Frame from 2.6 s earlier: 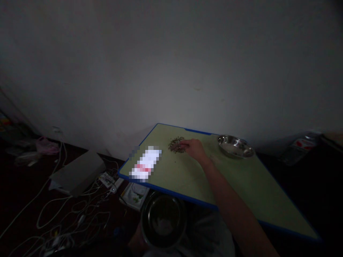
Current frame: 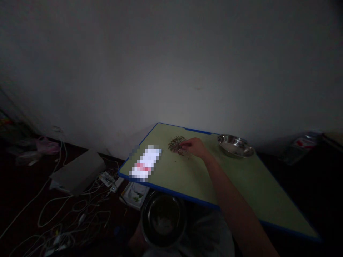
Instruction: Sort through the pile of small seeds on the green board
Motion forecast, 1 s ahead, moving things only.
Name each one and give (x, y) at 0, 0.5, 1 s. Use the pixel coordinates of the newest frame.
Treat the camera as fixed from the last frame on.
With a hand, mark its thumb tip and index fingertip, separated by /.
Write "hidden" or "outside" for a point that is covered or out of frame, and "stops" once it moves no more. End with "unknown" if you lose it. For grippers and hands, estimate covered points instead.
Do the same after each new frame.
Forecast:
clear plastic triangle ruler: (181, 151) (187, 148) (188, 150)
right hand: (183, 147)/(179, 145) (189, 143)/(185, 142) (190, 145)/(186, 145)

